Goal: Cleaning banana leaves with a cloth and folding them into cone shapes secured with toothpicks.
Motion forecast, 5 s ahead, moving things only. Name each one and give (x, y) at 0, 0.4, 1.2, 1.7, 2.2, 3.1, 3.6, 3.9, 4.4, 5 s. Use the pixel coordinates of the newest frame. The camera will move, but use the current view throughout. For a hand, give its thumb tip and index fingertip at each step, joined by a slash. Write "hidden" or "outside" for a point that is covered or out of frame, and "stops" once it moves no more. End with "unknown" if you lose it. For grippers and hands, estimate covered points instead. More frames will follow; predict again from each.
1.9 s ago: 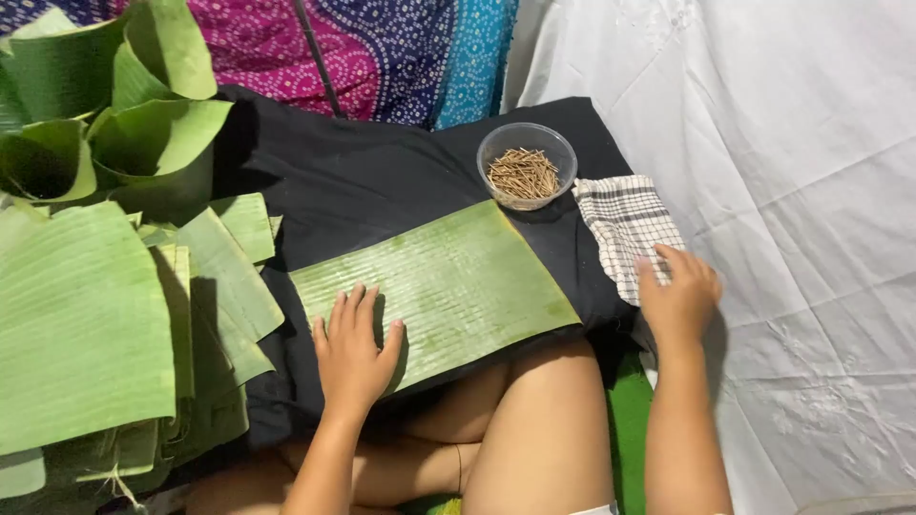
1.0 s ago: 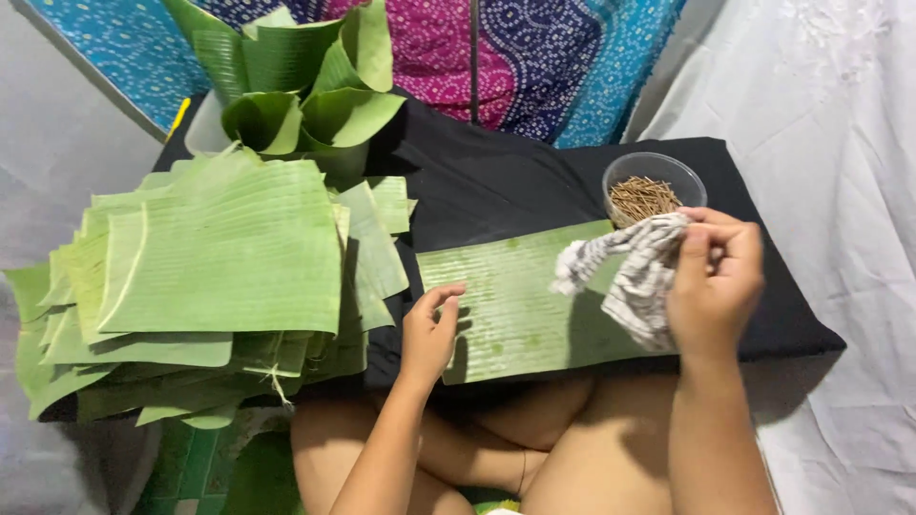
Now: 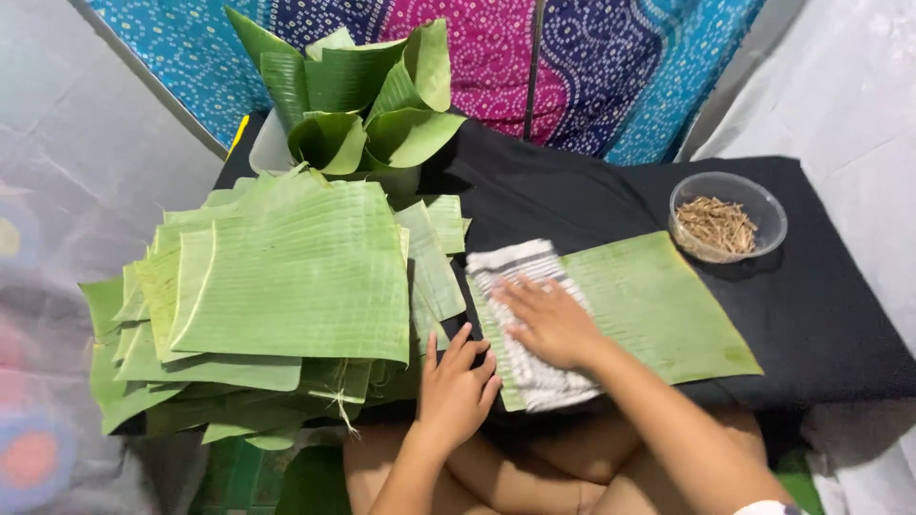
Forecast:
white checkered cloth: (534, 323) (521, 325) (520, 310) (595, 327) (546, 354) (579, 345) (573, 352) (540, 361) (565, 355) (586, 335)
left hand: (496, 377)/(491, 359) (495, 373)/(495, 363) (499, 376)/(493, 371) (489, 373)/(491, 361) (490, 375)/(472, 312) (488, 370)/(482, 323) (474, 370)/(480, 325) (481, 366)/(480, 329) (497, 376)/(482, 332) (498, 376)/(484, 341)
right hand: (510, 331)/(499, 291) (496, 331)/(482, 293) (493, 319)/(477, 281) (560, 338)/(560, 289) (511, 368)/(498, 327) (542, 358)/(535, 315) (532, 360)/(528, 320) (506, 378)/(495, 338) (526, 369)/(513, 329) (542, 349)/(537, 306)

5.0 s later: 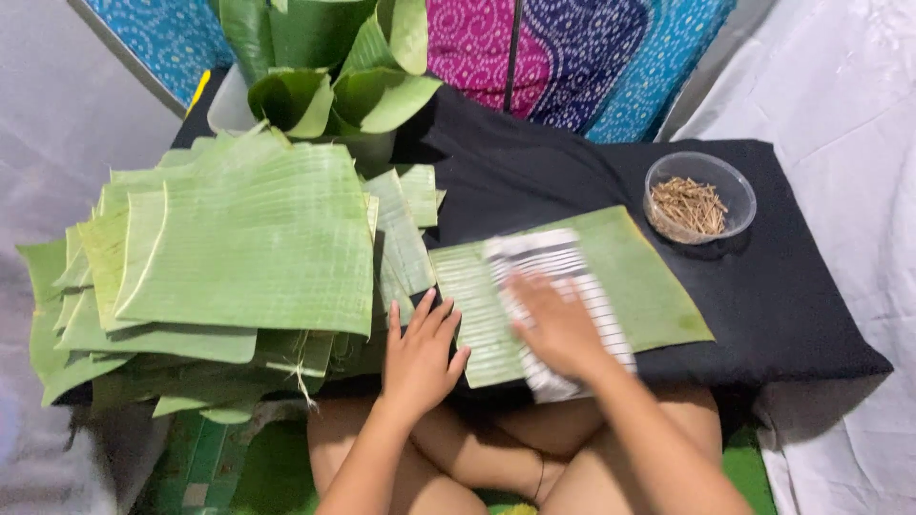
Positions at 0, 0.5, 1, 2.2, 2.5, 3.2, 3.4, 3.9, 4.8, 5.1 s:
white checkered cloth: (557, 310) (581, 254) (556, 280) (631, 339) (685, 321) outside outside (612, 306) (547, 280) (573, 261)
banana leaf sheet: (565, 295) (565, 295) (565, 295) (565, 295) (565, 295) (627, 311) (639, 316) (560, 306) (563, 294) (563, 294)
left hand: (467, 349)/(455, 314) (464, 355)/(451, 318) (458, 356)/(445, 322) (462, 351)/(438, 326) (510, 381)/(444, 319) (470, 324)/(479, 306) (445, 284)/(457, 266) (465, 311)/(449, 271) (463, 356)/(458, 319) (464, 355)/(455, 323)
right hand: (513, 323)/(509, 281) (546, 249)/(547, 218) (526, 282)/(521, 248) (598, 340)/(598, 299) (689, 324)/(677, 292) outside outside (590, 330)/(586, 334) (507, 276)/(518, 238) (547, 249)/(536, 226)

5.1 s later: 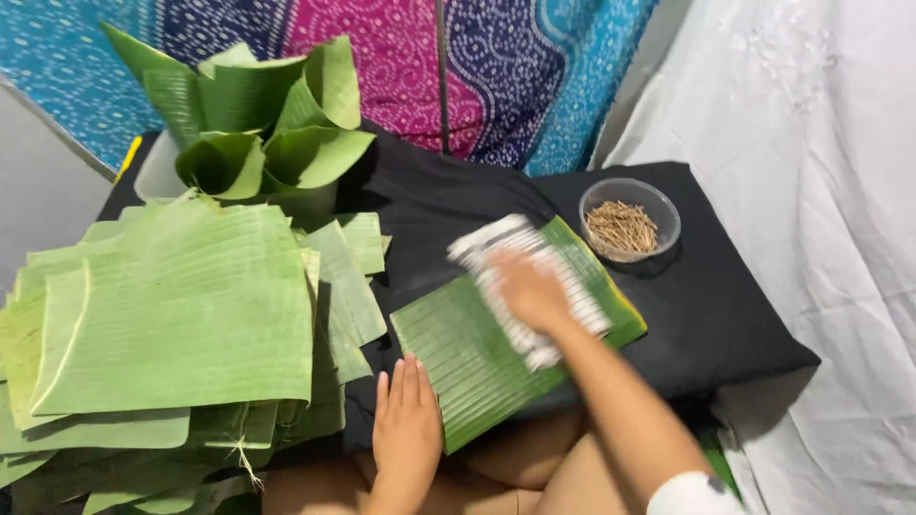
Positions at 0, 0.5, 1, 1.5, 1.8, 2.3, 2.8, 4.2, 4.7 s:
white checkered cloth: (528, 289) (525, 302) (485, 356) (577, 335) (524, 354) (474, 348) (551, 270) (795, 337) (795, 337)
banana leaf sheet: (512, 332) (512, 332) (512, 332) (512, 332) (512, 332) (512, 332) (512, 332) (520, 317) (566, 365)
left hand: (429, 397)/(416, 365) (432, 396)/(414, 365) (417, 403)/(412, 365) (450, 401)/(412, 362) (445, 410)/(415, 369) (452, 416)/(419, 366) (455, 408)/(416, 378) (478, 416)/(490, 387) (406, 351)/(407, 321)
right hand: (502, 280)/(490, 257) (488, 304)/(481, 276) (439, 369)/(432, 325) (525, 330)/(529, 290) (482, 361)/(471, 322) (434, 356)/(428, 316) (512, 264)/(519, 231) (582, 395)/(562, 331) (683, 253)/(691, 234)

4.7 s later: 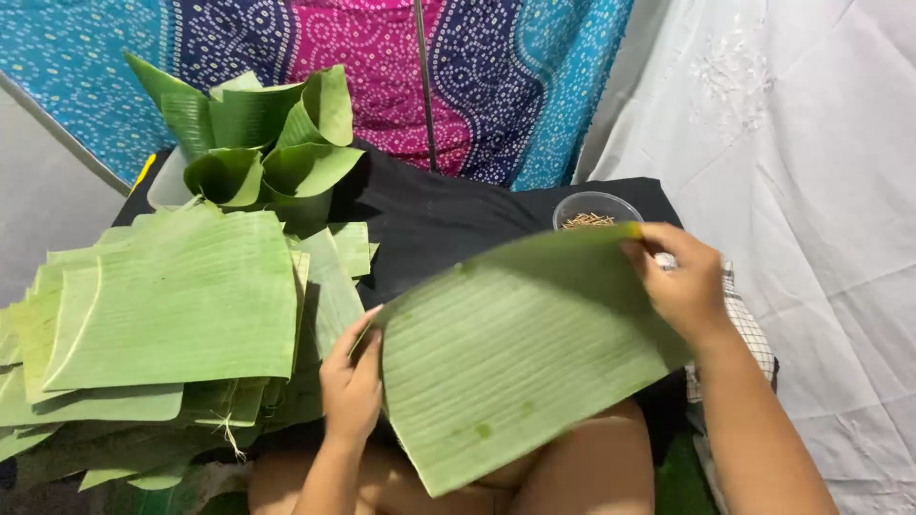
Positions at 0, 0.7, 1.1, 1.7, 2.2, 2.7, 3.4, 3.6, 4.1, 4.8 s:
banana leaf sheet: (522, 351) (489, 355) (523, 366) stops
left hand: (379, 339)/(381, 313) (371, 400)/(388, 373) (373, 412)/(386, 410) (420, 363)/(423, 344) (472, 310)/(468, 298) (455, 297)/(454, 300) (465, 306)/(461, 310) (452, 297)/(453, 299) (463, 302)/(461, 305) (464, 301)/(463, 306)
right hand: (624, 249)/(630, 232) (635, 264)/(580, 308) (685, 303)/(622, 337) (579, 311)/(581, 319) (558, 313)/(554, 307) (557, 309)/(552, 309) (560, 309)/(556, 309) (559, 305)/(554, 305) stops

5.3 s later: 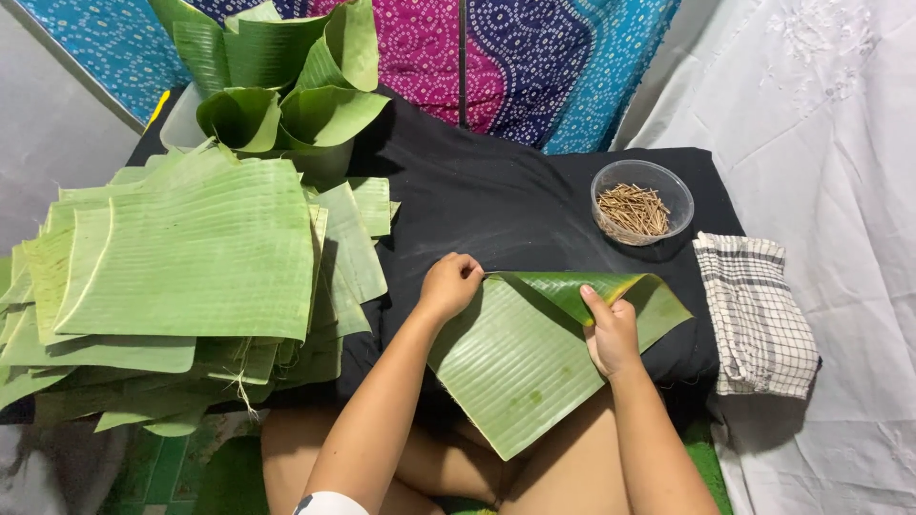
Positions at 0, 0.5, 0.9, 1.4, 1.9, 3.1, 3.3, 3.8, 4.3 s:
banana leaf sheet: (544, 353) (554, 333) (554, 338) (560, 331) stops
left hand: (478, 272)/(477, 278) (462, 259)/(469, 264) (430, 237)/(441, 237) (363, 213)/(380, 218) (485, 284)/(480, 284) (416, 305)/(414, 304) (432, 280)/(431, 283) (462, 335)/(468, 353) (443, 341)/(427, 367)
right hand: (585, 287)/(580, 288) (587, 285)/(569, 277) (508, 336)/(507, 303) stops

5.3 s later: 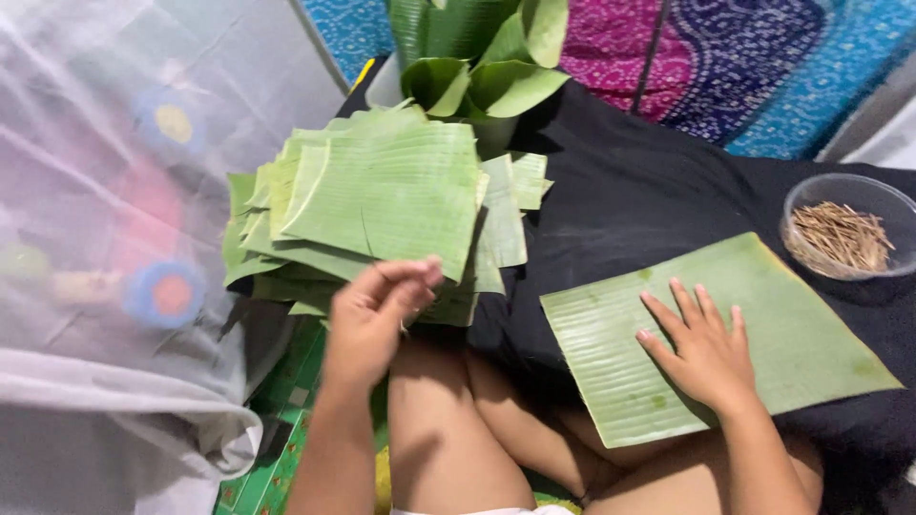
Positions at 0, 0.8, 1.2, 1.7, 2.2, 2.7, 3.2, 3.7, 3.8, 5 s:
banana leaf sheet: (708, 343) (708, 343) (694, 338) (680, 353) (689, 362) (687, 367) (682, 362) (716, 372) (718, 387) (653, 347)
left hand: (419, 287)/(423, 270) (587, 358)/(591, 328) (626, 333)/(603, 277) (596, 304)/(605, 298) (591, 297)/(587, 283) (590, 322)/(595, 316) (603, 411)/(605, 367) (652, 346)/(696, 313) (638, 355)/(692, 326) (614, 439)/(659, 433)
right hand: (640, 338)/(649, 297) (641, 331)/(643, 296) (657, 335)/(644, 322) outside/(771, 298) (711, 334)/(734, 371) (694, 365)/(710, 380) (707, 376)/(704, 355) (712, 393)/(702, 376) (715, 397)/(704, 381) (861, 315)/(861, 289)

